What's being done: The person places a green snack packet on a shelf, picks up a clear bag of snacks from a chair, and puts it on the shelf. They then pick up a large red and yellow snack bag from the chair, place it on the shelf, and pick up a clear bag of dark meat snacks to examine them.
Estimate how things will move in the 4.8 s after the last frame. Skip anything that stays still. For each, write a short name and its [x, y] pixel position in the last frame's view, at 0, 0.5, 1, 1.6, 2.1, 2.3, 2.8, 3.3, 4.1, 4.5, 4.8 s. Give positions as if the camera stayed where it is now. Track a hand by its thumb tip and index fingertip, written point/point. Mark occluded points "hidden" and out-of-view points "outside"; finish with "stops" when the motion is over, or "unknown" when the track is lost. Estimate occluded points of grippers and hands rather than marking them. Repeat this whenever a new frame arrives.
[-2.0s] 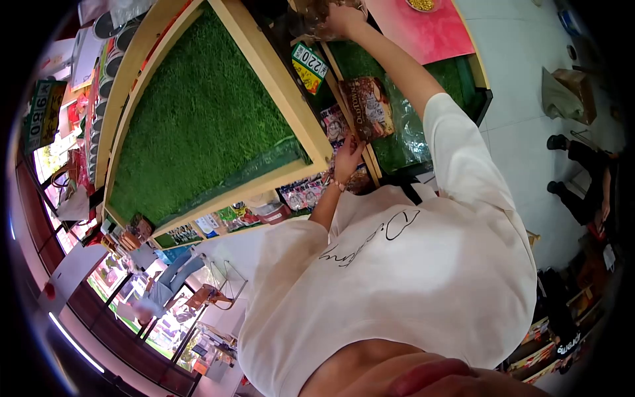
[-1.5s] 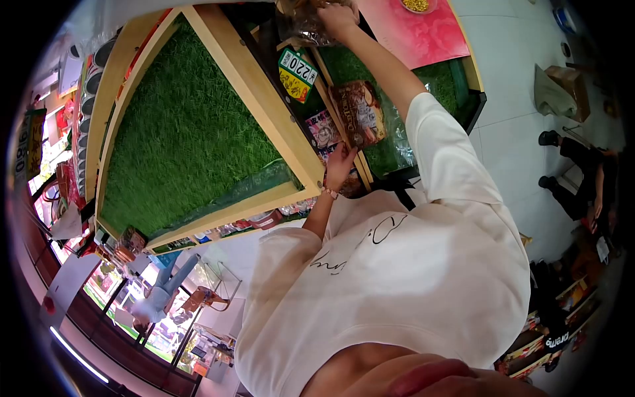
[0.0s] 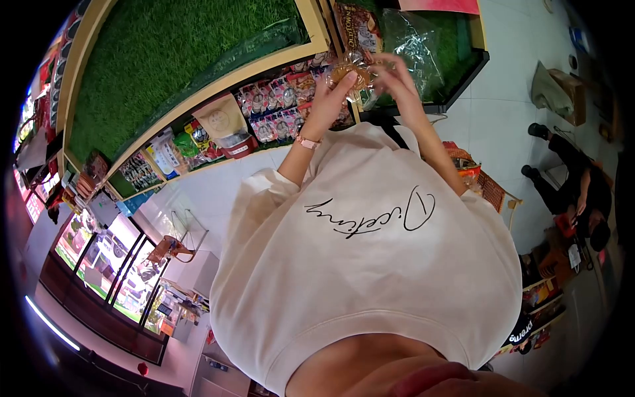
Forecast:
small round pastry in clear wrapper: [351, 77] outside hidden hidden hidden hidden hidden hidden hidden hidden hidden
clear bag of golden snacks with white label: hidden hidden hidden hidden [458, 195] [458, 195] [458, 195] [455, 191] [457, 181] [457, 191] [456, 189]
left hand: [354, 73]/[358, 78] [337, 70]/[345, 82] [321, 78]/[328, 86] [306, 112]/[311, 113] [281, 133]/[285, 135] [290, 134]/[287, 134] [338, 124]/[320, 118] [435, 206]/[442, 195] [339, 192]/[338, 184] [439, 198]/[439, 183] [453, 214]/[447, 196]
right hand: [380, 82]/[380, 56] outside outside [354, 98]/[352, 95] [373, 150]/[375, 148] [375, 175]/[376, 171] [411, 227]/[416, 226] [444, 232]/[455, 234] [453, 210]/[463, 212] [449, 223]/[459, 222] [450, 220]/[461, 220]

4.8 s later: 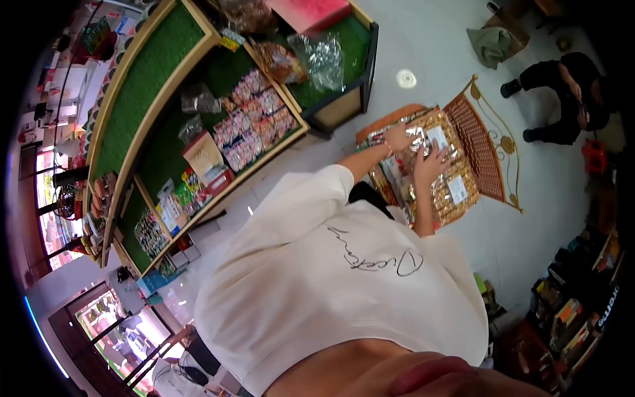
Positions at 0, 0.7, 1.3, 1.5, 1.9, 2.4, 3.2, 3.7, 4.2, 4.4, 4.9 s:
clear bag of golden snacks with white label: [429, 139] [380, 161] [239, 238] [193, 280] [181, 304] [155, 302] [150, 326] [145, 320] [128, 311] [124, 304] [129, 285]
left hand: [418, 136]/[403, 127] [363, 180]/[366, 171] [228, 280]/[230, 267] [198, 326]/[196, 309] [202, 339]/[202, 326] [174, 330]/[177, 320] [159, 345]/[163, 336] [150, 338]/[152, 329] [135, 325]/[135, 319] [128, 317]/[128, 311] [127, 297]/[128, 293]
right hand: [423, 147]/[436, 141] [402, 168]/[409, 159] [241, 258]/[244, 239] [197, 303]/[188, 275] [161, 325]/[154, 301] [132, 310]/[125, 299] [139, 325]/[137, 318] [135, 317]/[137, 312] [121, 307]/[122, 304] [119, 300]/[120, 297] [127, 286]/[130, 282]

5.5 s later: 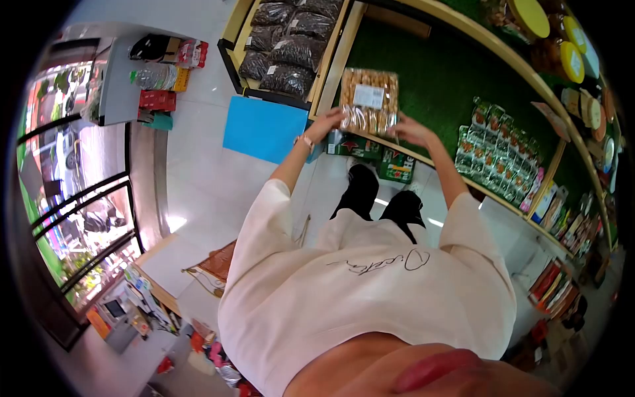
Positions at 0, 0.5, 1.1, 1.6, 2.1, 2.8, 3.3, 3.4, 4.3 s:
left hand: [345, 114]/[348, 112] [334, 105]/[331, 100] [350, 149]/[349, 150] [441, 202]/[437, 201] [474, 232]/[470, 229] [530, 260]/[528, 258] [533, 249]/[531, 245] [542, 252]/[539, 250] [560, 315]/[561, 314]
right hand: [389, 128]/[387, 113] [366, 121]/[381, 110] [399, 175]/[397, 173] [469, 271]/[467, 267] [432, 296]/[429, 293] [490, 298]/[487, 296] [484, 294]/[482, 292] [495, 300]/[492, 298] [575, 327]/[577, 326]

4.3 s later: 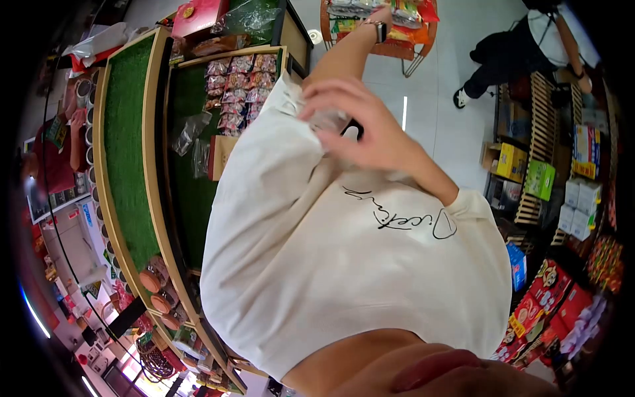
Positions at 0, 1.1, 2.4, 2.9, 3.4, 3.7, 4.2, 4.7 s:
clear bag of golden snacks with white label: outside outside outside [356, 45] [369, 144] [358, 177] [300, 253] [330, 294]
left hand: [395, 38]/[393, 34] outside outside [375, 37]/[357, 44] [406, 172]/[384, 177] [387, 207]/[374, 210] [315, 282]/[312, 277] [343, 319]/[340, 311]
right hand: [325, 131]/[311, 119] outside outside outside/[356, 2] [372, 112]/[357, 121] [344, 164]/[339, 171] [270, 260]/[273, 259] [306, 313]/[308, 305]

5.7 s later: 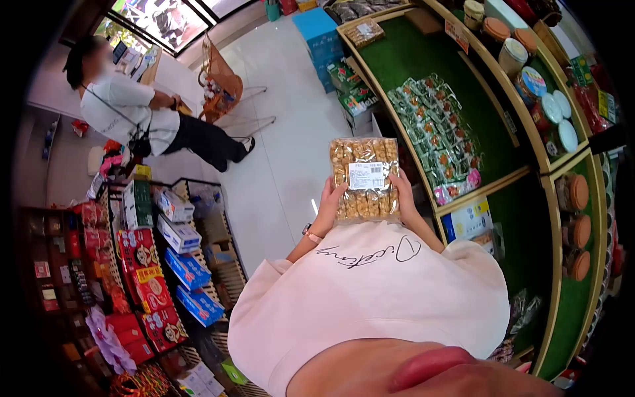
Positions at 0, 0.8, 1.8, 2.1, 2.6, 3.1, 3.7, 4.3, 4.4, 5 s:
clear bag of golden snacks with white label: [365, 179] [347, 63] [383, 46] [384, 46] [381, 46] [381, 46] [381, 46] [381, 46] [381, 46] hidden
left hand: [344, 185]/[339, 174] [331, 58]/[334, 64] [372, 41]/[374, 39] [369, 41]/[374, 38] [360, 55]/[363, 46] [329, 80]/[330, 83] [347, 86]/[345, 87] [366, 181]/[368, 183] [369, 189]/[371, 190] [401, 251]/[402, 248]
right hand: [393, 176]/[389, 167] [368, 64]/[368, 68] [400, 52]/[394, 55] [388, 51]/[397, 61] [393, 53]/[389, 59] [395, 90]/[393, 92] [325, 163]/[325, 167] [299, 231]/[299, 231] [296, 238]/[296, 238] [318, 273]/[317, 270]

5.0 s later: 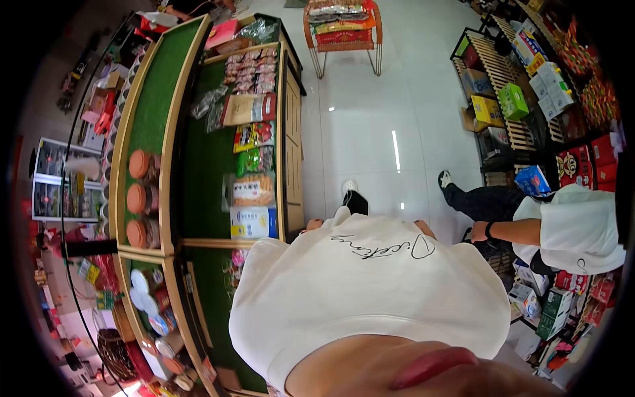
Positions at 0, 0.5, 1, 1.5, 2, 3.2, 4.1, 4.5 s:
clear bag of golden snacks with white label: hidden hidden outside outside outside outside [297, 14] [308, 30]
left hand: [323, 221]/[322, 221] [308, 150]/[310, 152] [301, 131]/[301, 134] [308, 54]/[310, 55] [301, 22]/[303, 23] outside/[310, 5] [305, 8]/[302, 15] [322, 24]/[321, 34]
right hand: [409, 223]/[410, 224] [381, 149]/[381, 152] [385, 110]/[388, 114] [356, 50]/[357, 55] [340, 12]/[340, 15] outside [297, 1]/[295, 6] [303, 12]/[293, 19]

